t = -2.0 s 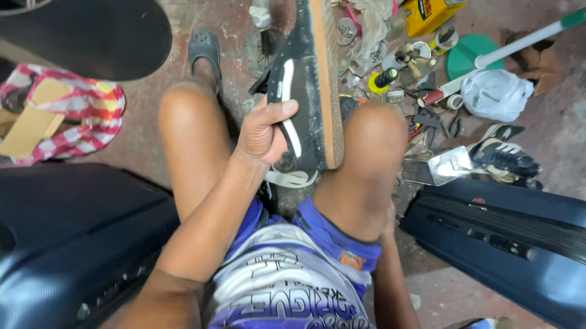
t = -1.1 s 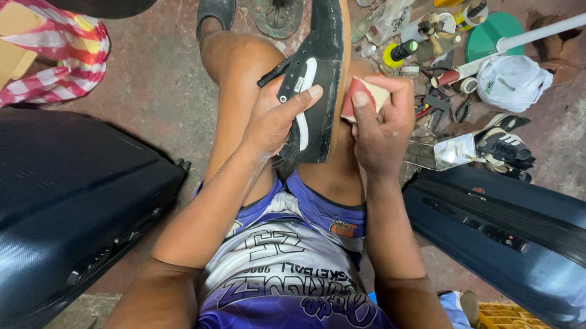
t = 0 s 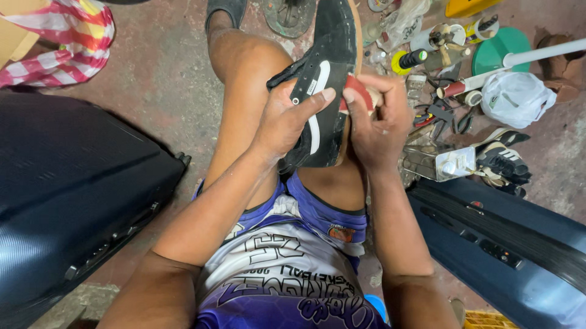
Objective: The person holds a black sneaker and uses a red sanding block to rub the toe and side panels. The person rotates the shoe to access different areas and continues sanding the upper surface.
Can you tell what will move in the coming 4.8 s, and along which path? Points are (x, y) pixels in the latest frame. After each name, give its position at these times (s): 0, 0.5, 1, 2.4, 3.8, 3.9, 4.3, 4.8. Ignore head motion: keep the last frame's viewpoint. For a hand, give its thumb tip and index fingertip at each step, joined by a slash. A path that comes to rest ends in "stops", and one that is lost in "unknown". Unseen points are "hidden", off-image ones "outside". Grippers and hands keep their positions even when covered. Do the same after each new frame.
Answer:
black sneaker with white stripe and gum sole: (327, 80) (327, 80) (323, 77) (321, 79) (314, 72) (317, 73) (308, 71) (306, 78)
folded red sandpaper: (360, 95) (379, 52) (352, 108) (350, 104) (352, 74) (350, 91) (361, 104) (346, 114)
left hand: (328, 92)/(335, 84) (329, 95)/(334, 89) (323, 89)/(328, 81) (324, 86)/(329, 73) (324, 94)/(324, 66) (324, 92)/(324, 67) (315, 109)/(318, 83) (316, 106)/(317, 86)
right hand: (346, 81)/(359, 72) (369, 54)/(385, 46) (341, 102)/(352, 90) (340, 94)/(349, 81) (345, 78)/(354, 61) (342, 83)/(347, 71) (359, 100)/(365, 85) (339, 113)/(347, 101)

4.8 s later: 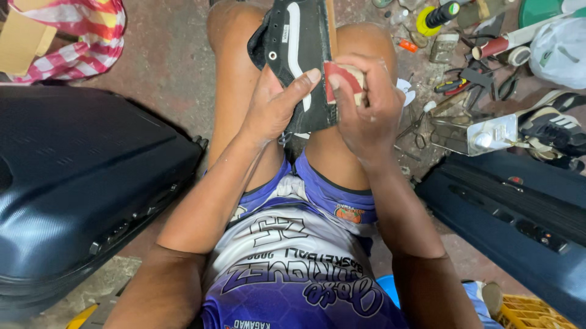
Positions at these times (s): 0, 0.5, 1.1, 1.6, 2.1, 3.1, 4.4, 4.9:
black sneaker with white stripe and gum sole: (302, 48) (302, 47) (303, 50) (303, 49) (304, 50) (304, 50) (325, 81) (327, 87)
folded red sandpaper: (345, 82) (367, 51) (341, 82) (367, 53) (343, 78) (345, 109) (378, 71) (373, 59)
left hand: (314, 77)/(316, 56) (310, 73)/(312, 45) (313, 75)/(318, 60) (308, 71)/(310, 46) (316, 77)/(321, 62) (308, 81)/(315, 56) (319, 127)/(325, 90) (296, 108)/(321, 75)
right hand: (338, 82)/(345, 68) (353, 55)/(362, 46) (331, 76)/(340, 68) (356, 50)/(364, 42) (334, 73)/(342, 65) (333, 95)/(345, 86) (374, 68)/(383, 50) (363, 52)/(372, 48)

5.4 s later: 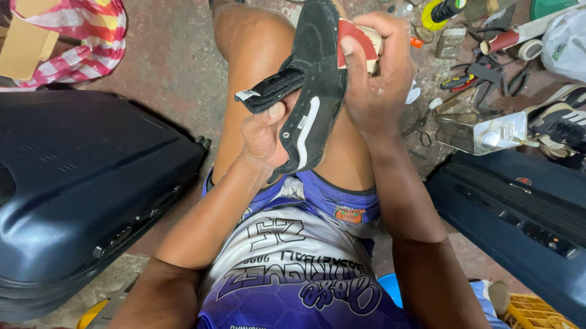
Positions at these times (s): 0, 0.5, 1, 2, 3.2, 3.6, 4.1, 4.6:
black sneaker with white stripe and gum sole: (316, 87) (315, 86) (312, 82) (312, 83) (315, 90) (325, 92) stops
folded red sandpaper: (360, 46) (393, 17) (347, 82) (368, 66) (391, 70) (395, 56) outside (434, 101)
left hand: (278, 112)/(311, 78) (262, 99)/(311, 76) (252, 85)/(313, 65) (263, 93)/(306, 67) (260, 67)/(328, 68) (267, 66)/(332, 71) (266, 66)/(335, 74) (273, 64)/(325, 83)
right hand: (346, 47)/(359, 39) (382, 20)/(397, 6) (333, 77)/(344, 59) (360, 63)/(367, 53) (395, 62)/(401, 52) (388, 46)/(394, 36) outside (442, 96)/(441, 79)

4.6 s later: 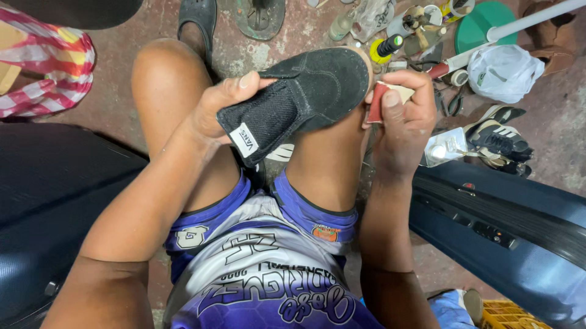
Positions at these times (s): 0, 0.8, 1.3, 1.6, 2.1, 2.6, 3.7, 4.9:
black sneaker with white stripe and gum sole: (298, 99) (299, 92) (301, 92) (301, 91) (302, 89) (296, 83) (302, 83) (293, 106)
folded red sandpaper: (386, 101) (389, 99) (378, 82) (381, 65) (358, 98) (358, 79) (364, 83) (383, 111)
left hand: (249, 73)/(296, 93) (268, 38)/(314, 72) (261, 38)/(314, 70) (258, 35)/(315, 73) (253, 28)/(318, 63) (247, 21)/(317, 58) (251, 21)/(322, 55) (267, 69)/(305, 91)
right hand: (391, 95)/(390, 83) (381, 94)/(401, 80) (370, 75)/(381, 69) (373, 62)/(385, 58) (354, 85)/(372, 77) (353, 76)/(370, 66) (356, 70)/(371, 59) (384, 108)/(389, 101)

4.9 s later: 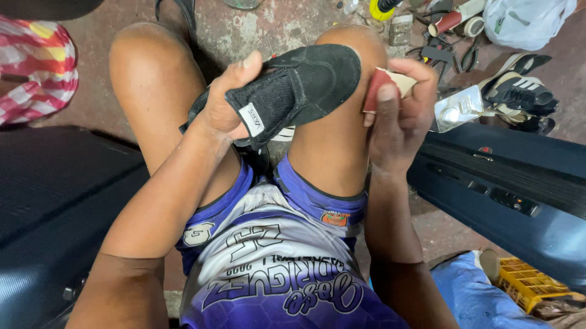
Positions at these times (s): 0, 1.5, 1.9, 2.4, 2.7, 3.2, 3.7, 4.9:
black sneaker with white stripe and gum sole: (284, 93) (273, 88) (266, 94) (263, 98) (264, 99) (264, 91) stops
folded red sandpaper: (386, 89) (409, 40) (386, 94) (347, 88) (368, 111) (363, 114) (364, 116) (371, 102)
left hand: (248, 55)/(296, 73) (271, 106)/(290, 94) (280, 146)/(298, 99) (290, 151)/(305, 98) (291, 146)/(302, 114) (296, 124)/(312, 105) (295, 134)/(313, 114) (287, 104)/(304, 96)
right hand: (387, 86)/(393, 76) (422, 34)/(419, 20) (393, 88)/(386, 81) (331, 86)/(336, 81) (355, 104)/(357, 101) (360, 100)/(359, 100) (347, 103)/(350, 104) (366, 88)/(367, 87)

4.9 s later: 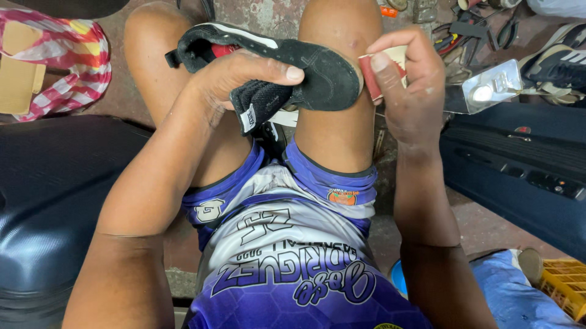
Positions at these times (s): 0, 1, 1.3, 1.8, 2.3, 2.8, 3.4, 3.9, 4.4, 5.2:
folded red sandpaper: (381, 71) (366, 51) (365, 85) (368, 92) (349, 53) (357, 64) (359, 31) (331, 53) (328, 28) (349, 83)
left hand: (292, 75)/(311, 70) (296, 112)/(317, 89) (298, 113)/(317, 88) (301, 115)/(321, 91) (300, 106)/(320, 87) (303, 90)/(325, 75) (303, 100)/(322, 83) (309, 114)/(327, 93) (309, 110)/(324, 94) (307, 82)/(322, 82)
right hand: (375, 55)/(377, 56) (345, 42)/(351, 35) (340, 82)/(350, 74) (343, 90)/(350, 85) (328, 50)/(331, 41) (343, 67)/(349, 59) (348, 26)/(346, 15) (320, 51)/(318, 48) (315, 26)/(314, 23) (330, 80)/(336, 75)

